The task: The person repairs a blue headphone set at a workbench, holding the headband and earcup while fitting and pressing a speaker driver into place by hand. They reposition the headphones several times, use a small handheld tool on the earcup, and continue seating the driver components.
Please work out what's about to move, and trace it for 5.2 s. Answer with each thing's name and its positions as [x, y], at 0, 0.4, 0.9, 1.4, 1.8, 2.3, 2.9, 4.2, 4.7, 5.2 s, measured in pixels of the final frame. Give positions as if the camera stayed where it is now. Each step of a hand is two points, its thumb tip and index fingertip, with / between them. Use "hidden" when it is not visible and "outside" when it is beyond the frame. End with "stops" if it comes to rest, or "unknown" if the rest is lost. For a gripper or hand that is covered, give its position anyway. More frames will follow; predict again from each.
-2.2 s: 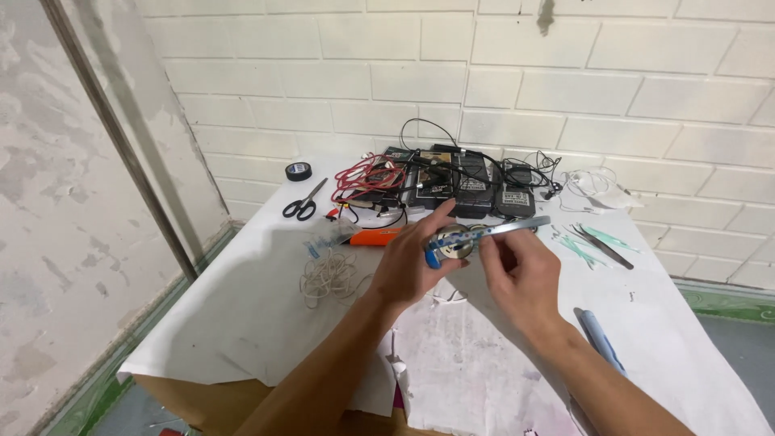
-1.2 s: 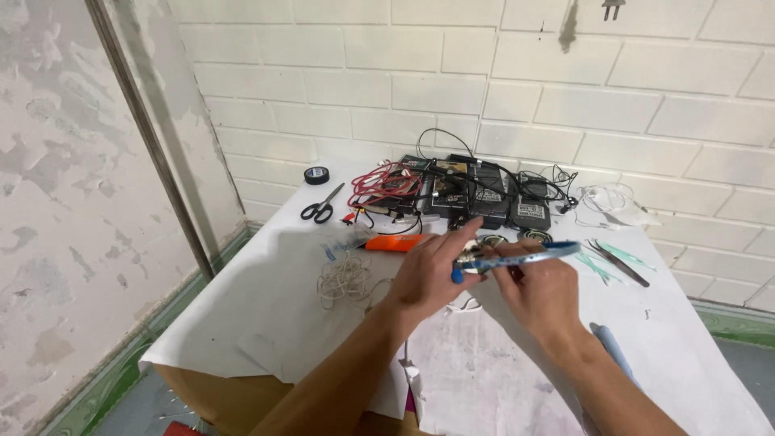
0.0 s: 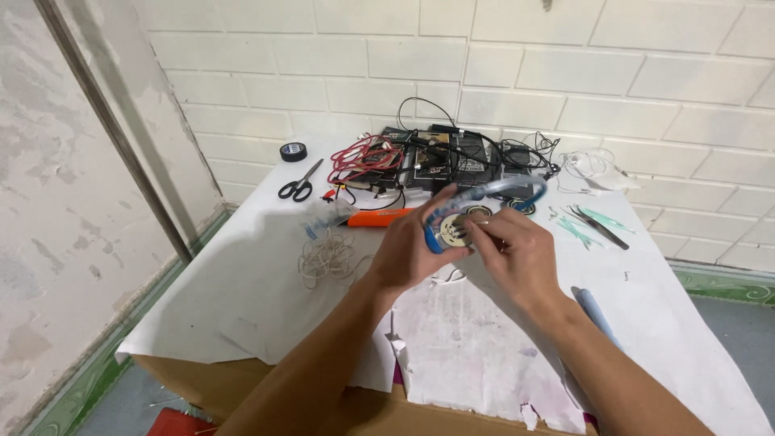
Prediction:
blue headphones: [478, 208] [478, 208] [479, 212] [480, 206] [481, 209] [481, 209] [495, 223] [482, 206] [488, 219] [487, 209]
green cotton swab: [482, 223] [497, 209] [500, 209] [503, 209] [492, 213] hidden hidden [497, 220] [482, 218] [467, 217]
left hand: [471, 254]/[459, 185] [469, 245]/[457, 184] [467, 246]/[459, 187] [467, 246]/[457, 188] [468, 245]/[458, 186] [471, 245]/[461, 183] [471, 257]/[475, 193] [465, 254]/[457, 194] [463, 247]/[460, 186] [471, 255]/[464, 194]
right hand: [468, 223]/[468, 233] [490, 208]/[489, 224] [474, 218]/[471, 233] [488, 210]/[486, 220] [480, 216]/[479, 220] [477, 216]/[471, 217] [476, 229]/[481, 246] [486, 227]/[486, 234] [469, 233]/[468, 240] [469, 230]/[472, 206]

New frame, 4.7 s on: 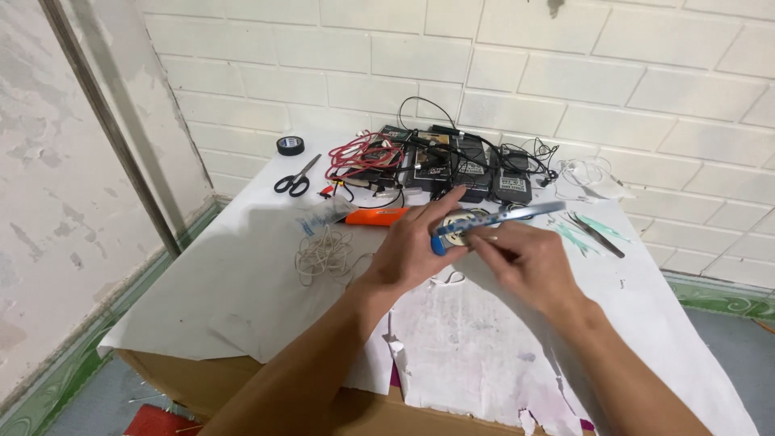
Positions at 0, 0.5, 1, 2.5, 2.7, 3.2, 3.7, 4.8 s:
blue headphones: [490, 223] [490, 213] [489, 211] [485, 205] [483, 202] [489, 210] [487, 206] [493, 215]
green cotton swab: [485, 222] [470, 220] hidden [477, 225] [490, 211] [498, 213] [506, 215] hidden
left hand: [464, 250]/[464, 188] [472, 258]/[468, 197] [473, 264]/[467, 210] [472, 256]/[463, 217] [473, 254]/[462, 217] [474, 256]/[468, 193] [474, 252]/[467, 190] [471, 257]/[470, 199]
right hand: [472, 236]/[471, 242] [471, 233]/[475, 209] [477, 237]/[471, 204] [475, 235]/[476, 232] [492, 217]/[498, 215] [477, 227]/[482, 222] [490, 224]/[495, 218] [475, 230]/[474, 227]

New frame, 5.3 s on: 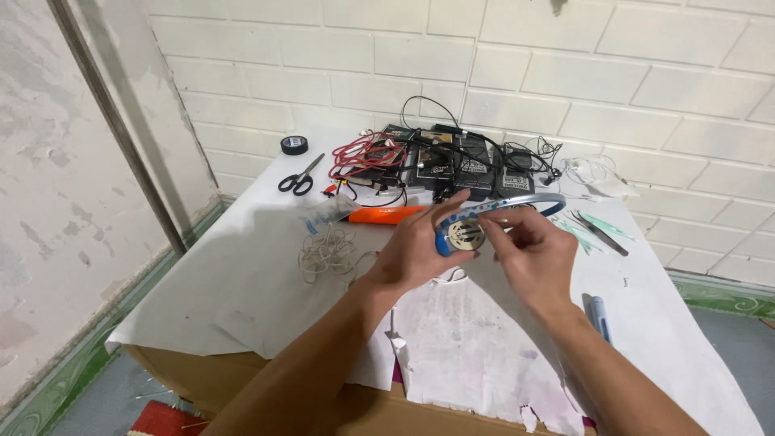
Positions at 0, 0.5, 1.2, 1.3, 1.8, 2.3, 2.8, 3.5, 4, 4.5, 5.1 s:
blue headphones: [490, 216] [493, 216] [496, 218] [493, 216] [492, 214] [491, 214] [490, 209] [491, 214] [496, 229] [512, 257] [503, 223]
light blue utility knife: [599, 319] [599, 319] [599, 319] [599, 319] [599, 319] [599, 319] [599, 319] [599, 319] [599, 319] [599, 319] [538, 283]
left hand: [472, 254]/[469, 198] [471, 254]/[470, 195] [475, 258]/[473, 194] [473, 255]/[471, 193] [471, 256]/[468, 198] [468, 254]/[464, 202] [470, 251]/[467, 191] [473, 253]/[468, 196] [473, 270]/[479, 207] [480, 305]/[492, 205] [491, 276]/[481, 221]
right hand: [487, 224]/[487, 217] [476, 227]/[475, 219] [487, 221]/[489, 221] [495, 221]/[494, 219] [494, 215]/[494, 215] [481, 221]/[481, 222] [489, 220]/[490, 214] [474, 232]/[465, 221] [524, 275]/[512, 245] [639, 342]/[578, 305] [541, 285]/[554, 264]

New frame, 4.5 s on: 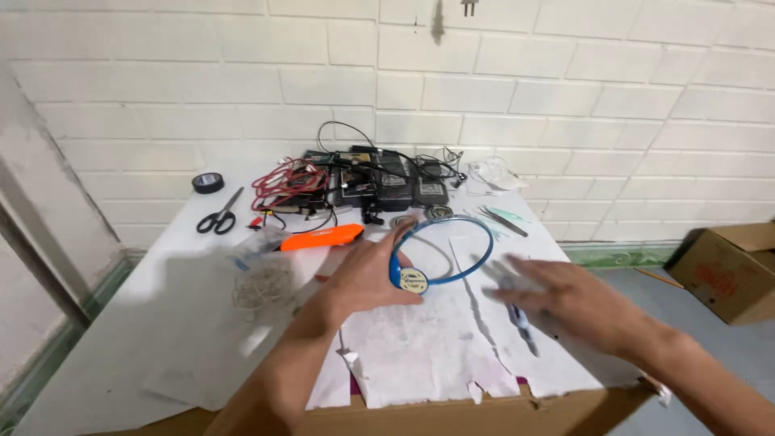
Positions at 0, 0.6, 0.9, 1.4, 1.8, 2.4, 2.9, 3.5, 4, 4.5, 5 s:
blue headphones: [438, 254] [425, 226] [412, 219] [431, 223] [435, 226] [432, 222] [432, 226] [415, 219] [416, 203] stops
light blue utility knife: [522, 325] [471, 255] [478, 198] [483, 203] [484, 200] [482, 202] [487, 197] [481, 179] [445, 222] [441, 231] [449, 242]
left hand: [419, 303]/[414, 212] [423, 275]/[406, 227] [414, 268]/[392, 229] [428, 283]/[414, 246] [437, 288]/[423, 254] [435, 284]/[423, 251] [432, 291]/[420, 253] [437, 275]/[425, 245] [425, 252]/[410, 231] [425, 255]/[406, 236] [419, 253]/[403, 230]
right hand: [547, 304]/[498, 285] [465, 273]/[473, 253] [446, 216]/[470, 225] [459, 222]/[465, 233] [465, 221]/[467, 231] [466, 219]/[467, 229] [464, 215]/[467, 226] [448, 201]/[465, 199] [453, 232]/[449, 216] [449, 240]/[442, 222] [437, 248]/[435, 228]

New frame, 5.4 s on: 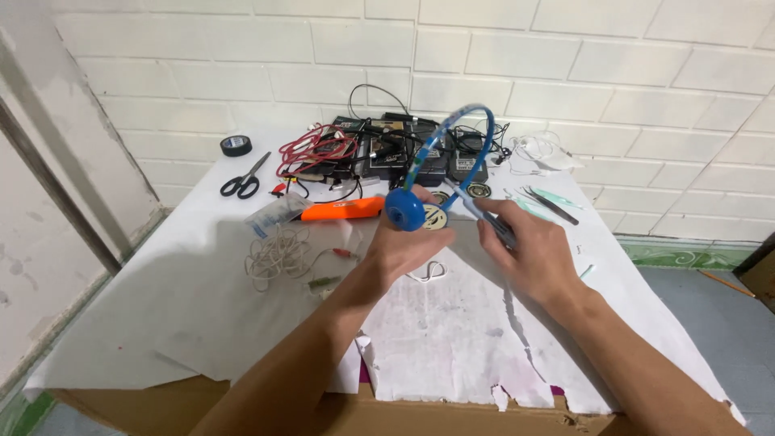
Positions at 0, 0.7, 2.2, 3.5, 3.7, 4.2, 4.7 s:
blue headphones: [441, 172] [455, 182] [457, 168] [459, 164] [453, 164] [454, 157] [457, 159]
left hand: [444, 228]/[431, 211] [439, 234]/[435, 215] [437, 216]/[434, 201] [442, 198]/[427, 196] [438, 192]/[419, 193] [430, 186]/[409, 189] [431, 189]/[413, 186]

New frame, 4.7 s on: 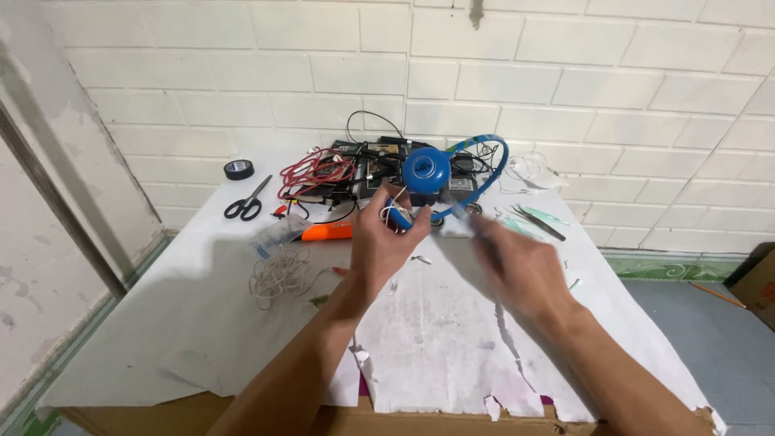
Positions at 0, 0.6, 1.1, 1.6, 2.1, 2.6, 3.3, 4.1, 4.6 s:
blue headphones: [448, 182] [444, 198] [438, 199] [437, 213] [462, 212] [459, 219] [472, 240] [495, 228] [498, 220]
light blue utility knife: [473, 229] [485, 244] [472, 262] [464, 268] [459, 270] [465, 274] [500, 260] [498, 268] [490, 273]
left hand: [425, 209]/[409, 207] [431, 214]/[410, 206] [428, 210]/[403, 201] [432, 208]/[409, 207] [476, 190]/[441, 188] [470, 182]/[442, 193] [494, 197]/[471, 194] [495, 200]/[482, 200] [499, 201]/[484, 204]
right hand: [476, 244]/[472, 223] [478, 258]/[479, 235] [462, 269]/[463, 253] [464, 277]/[461, 267] [466, 280]/[461, 271] [463, 282]/[457, 275] [490, 264]/[485, 251] [488, 277]/[480, 261] [487, 280]/[483, 263]

